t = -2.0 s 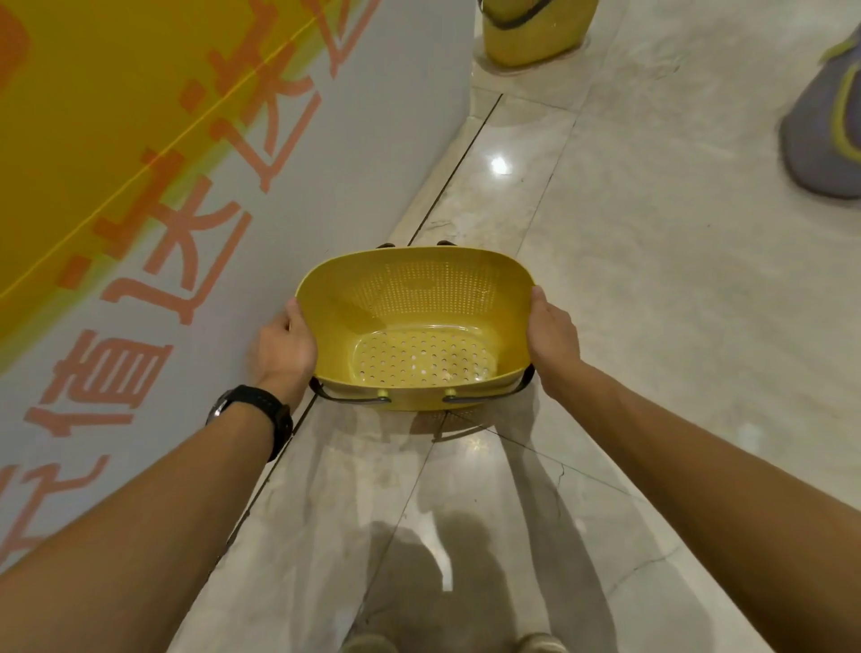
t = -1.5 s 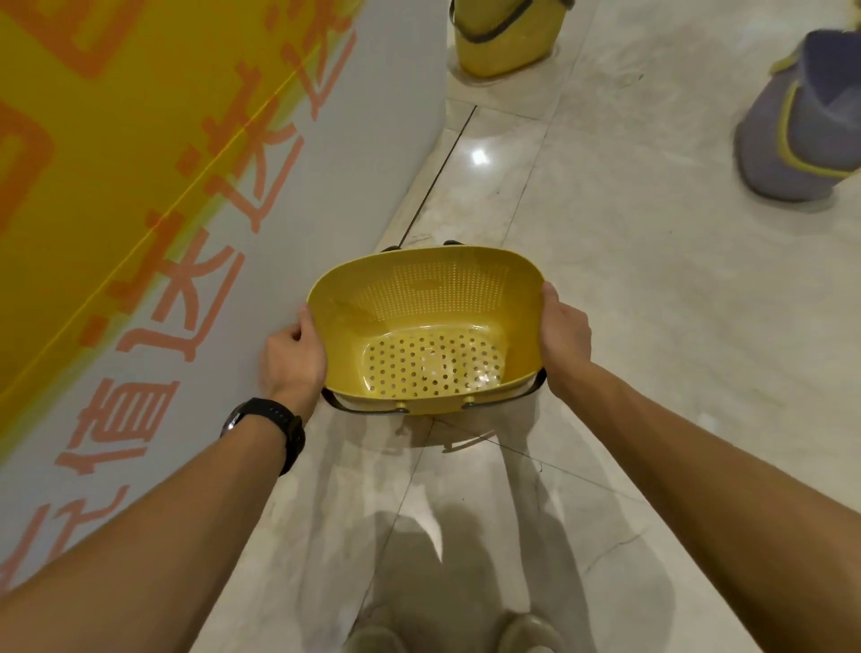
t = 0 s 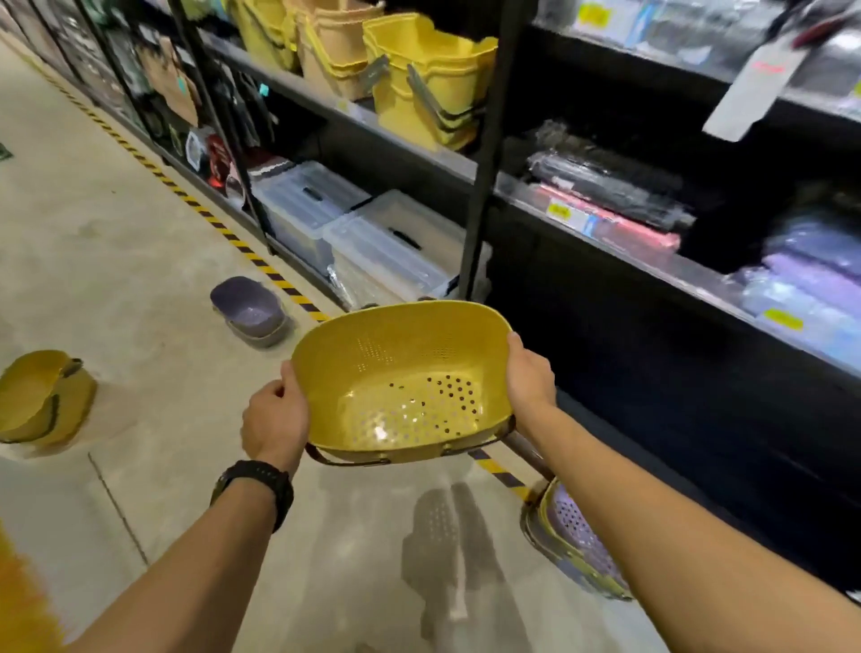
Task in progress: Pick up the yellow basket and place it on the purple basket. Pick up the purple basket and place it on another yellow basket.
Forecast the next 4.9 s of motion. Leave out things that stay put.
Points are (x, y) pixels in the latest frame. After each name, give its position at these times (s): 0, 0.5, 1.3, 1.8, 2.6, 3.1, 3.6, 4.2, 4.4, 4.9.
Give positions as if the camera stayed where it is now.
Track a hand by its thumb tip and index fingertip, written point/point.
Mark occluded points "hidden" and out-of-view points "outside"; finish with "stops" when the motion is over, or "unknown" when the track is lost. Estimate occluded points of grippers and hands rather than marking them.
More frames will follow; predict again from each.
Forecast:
yellow perforated basket with dark handles: (404, 381) (734, 444) (720, 510) (644, 515) (623, 523) (640, 497) (640, 497) hidden hidden hidden
left hand: (281, 359)/(303, 399) (599, 364)/(595, 406) (643, 428)/(625, 455) (585, 454)/(574, 474) (570, 465)/(559, 478) (574, 442)/(563, 439) (529, 343)/(501, 312) (330, 372)/(284, 342) (227, 379)/(180, 352) (101, 325)/(62, 302)
right hand: (515, 331)/(494, 362) outside/(813, 472) (820, 565)/(787, 565) (710, 548)/(692, 544) (697, 564)/(685, 569) (692, 495)/(712, 491) (606, 341)/(616, 297) (417, 339)/(412, 288) (327, 342)/(325, 290) (231, 285)/(238, 246)

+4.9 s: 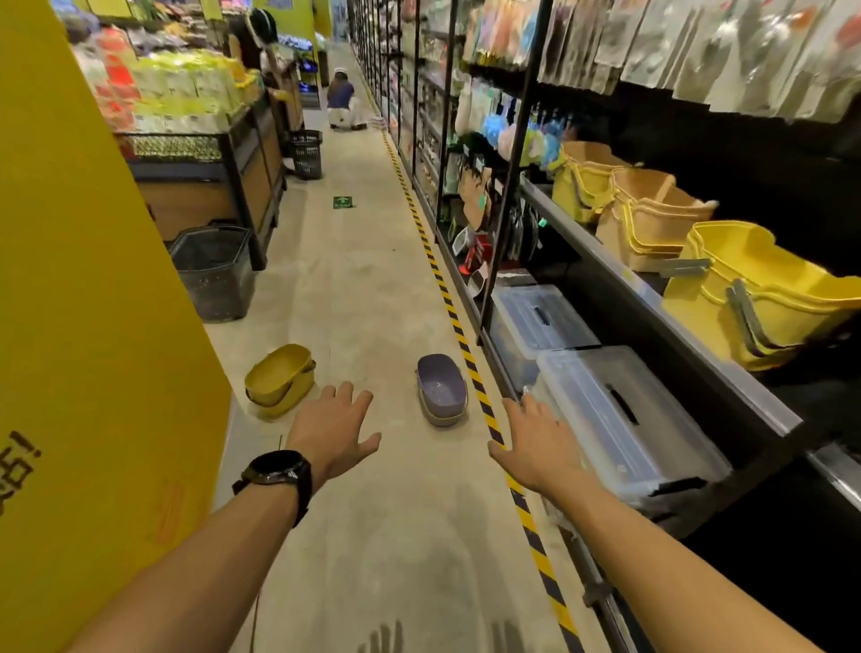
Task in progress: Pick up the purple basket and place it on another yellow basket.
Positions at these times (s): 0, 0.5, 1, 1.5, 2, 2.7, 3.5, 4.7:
left hand: (383, 426)/(368, 390) (352, 313)/(339, 297) (373, 262)/(369, 247) (407, 238)/(406, 228) (414, 228)/(421, 221) (439, 249)/(450, 246) (425, 309)/(432, 308) (440, 352)/(428, 358)
right hand: (485, 438)/(505, 399) (448, 332)/(463, 308) (433, 295)/(454, 281) (452, 276)/(472, 269) (441, 266)/(465, 263) (451, 286)/(474, 289) (434, 348)/(452, 356) (458, 407)/(456, 412)

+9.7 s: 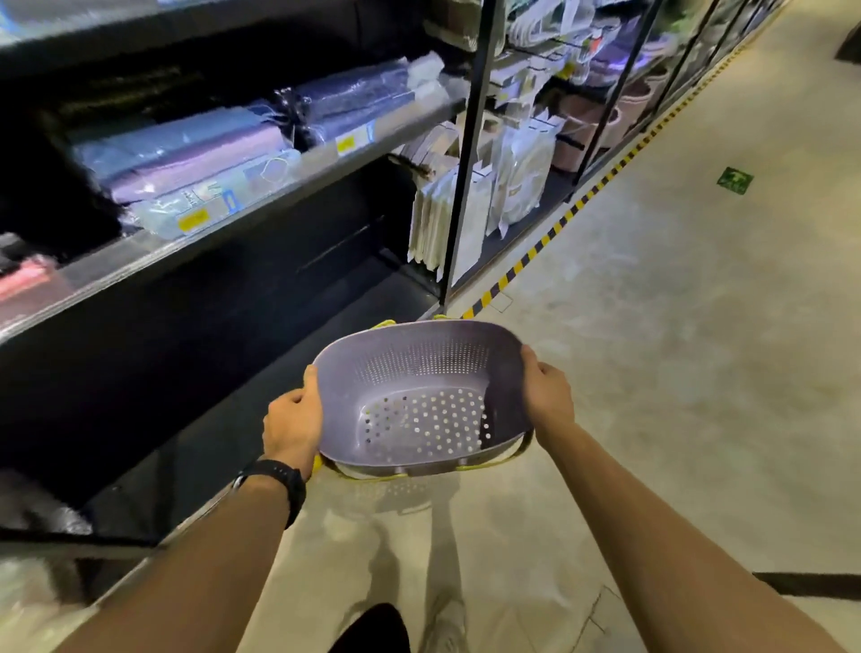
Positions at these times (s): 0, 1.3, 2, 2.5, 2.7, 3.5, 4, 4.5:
purple perforated basket with yellow handles: (420, 397) (359, 266) (334, 284) (334, 319) (337, 331) (344, 363) stops
left hand: (309, 366)/(323, 413) (270, 314)/(295, 354) (256, 341)/(285, 365) (271, 373)/(297, 387) (275, 378)/(300, 394) (287, 402)/(303, 413) (287, 402)/(305, 411) (291, 409)/(307, 414)
right hand: (527, 344)/(509, 378) (395, 240)/(397, 265) (369, 254)/(376, 277) (363, 285)/(371, 304) (369, 295)/(374, 313) (378, 327)/(382, 336) stops

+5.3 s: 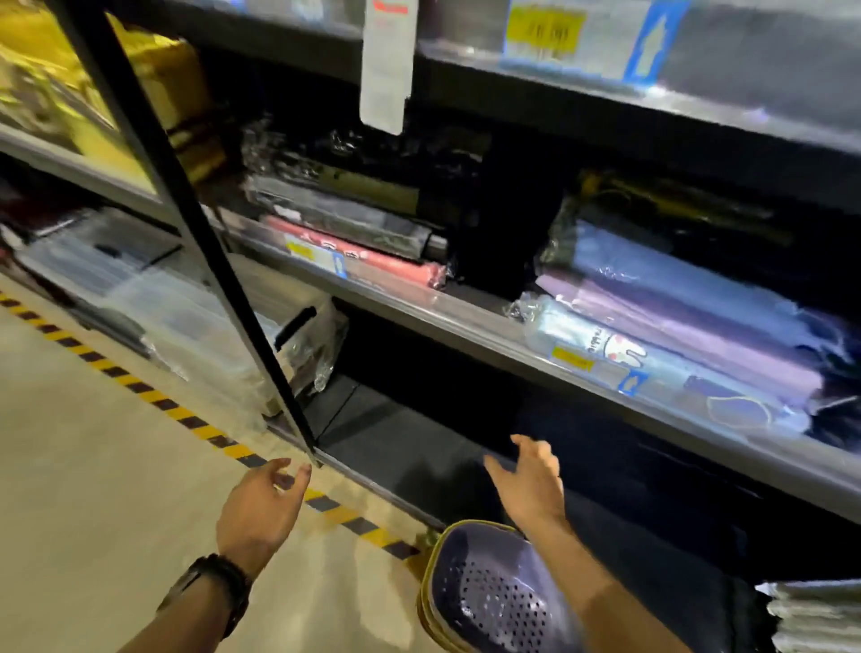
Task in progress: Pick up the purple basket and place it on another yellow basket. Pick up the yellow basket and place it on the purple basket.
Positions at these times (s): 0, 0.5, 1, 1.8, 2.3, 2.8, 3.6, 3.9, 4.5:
left hand: (307, 461)/(291, 463) outside outside unknown
right hand: (490, 453)/(513, 434) (211, 436)/(231, 348) outside outside outside outside outside outside outside

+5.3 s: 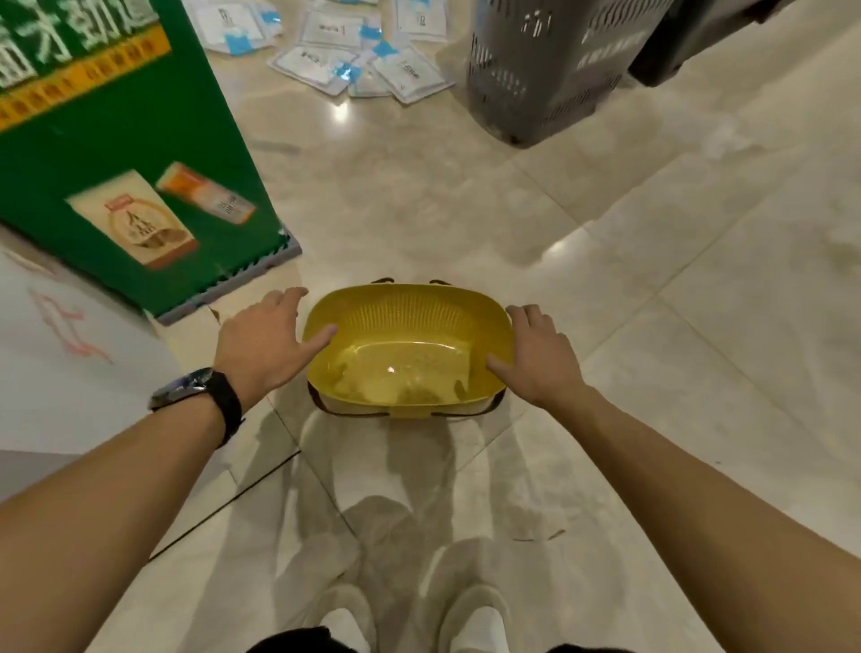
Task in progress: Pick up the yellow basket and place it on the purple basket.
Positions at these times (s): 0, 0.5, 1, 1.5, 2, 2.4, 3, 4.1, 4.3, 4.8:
yellow perforated basket with dark handles: (408, 349) (408, 350) (410, 350) (408, 350) (421, 280) hidden hidden hidden hidden hidden
left hand: (338, 322)/(302, 286) (317, 310)/(320, 334) (303, 312)/(310, 350) (302, 313)/(312, 353) (242, 217)/(263, 277) unknown
right hand: (485, 354)/(509, 313) (504, 318)/(496, 326) (514, 320)/(502, 321) (515, 315)/(495, 319) (595, 227)/(561, 245) unknown

